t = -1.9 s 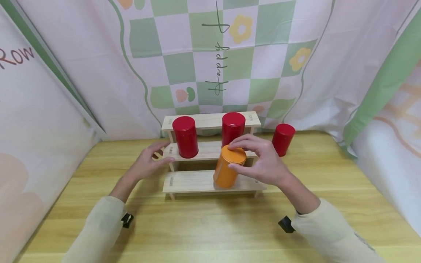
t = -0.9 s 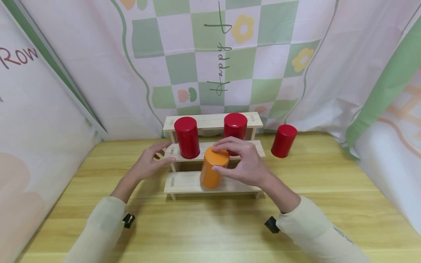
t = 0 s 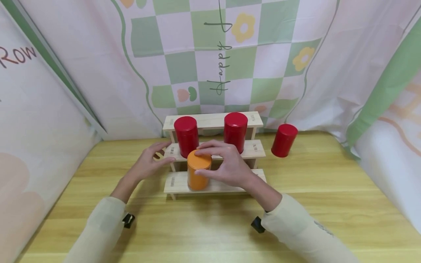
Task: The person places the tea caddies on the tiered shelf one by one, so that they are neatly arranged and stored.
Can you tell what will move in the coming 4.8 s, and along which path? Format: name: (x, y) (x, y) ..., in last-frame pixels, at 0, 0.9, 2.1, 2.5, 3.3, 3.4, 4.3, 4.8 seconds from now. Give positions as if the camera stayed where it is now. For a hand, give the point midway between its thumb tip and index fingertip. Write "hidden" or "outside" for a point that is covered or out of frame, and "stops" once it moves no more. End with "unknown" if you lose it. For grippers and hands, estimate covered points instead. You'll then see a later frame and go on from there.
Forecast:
orange tea caddy: (199, 170) (186, 172) stops
right hand: (204, 162) (190, 164) (189, 164) (189, 165) (215, 165) (219, 165) (256, 163) (274, 151)

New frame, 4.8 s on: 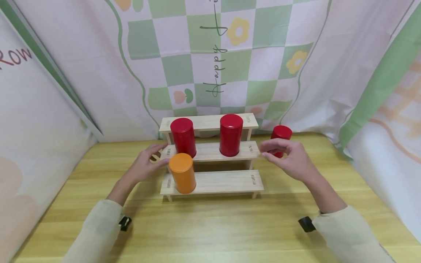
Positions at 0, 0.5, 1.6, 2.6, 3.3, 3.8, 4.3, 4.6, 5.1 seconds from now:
red tea caddy: (280, 140) (280, 140) (280, 140) (278, 142) (281, 143) (281, 143) (282, 143) (283, 144) (282, 149)
right hand: (269, 152) (285, 140) (296, 128) (291, 130) (292, 131) (293, 129) (294, 129) (295, 130) (294, 135)

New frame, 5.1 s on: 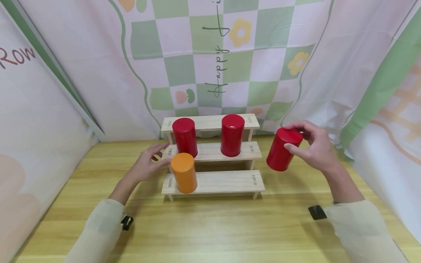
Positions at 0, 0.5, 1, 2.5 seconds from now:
red tea caddy: (284, 149) (275, 160) (265, 165) hidden
right hand: (295, 135) (286, 146) (273, 151) unknown

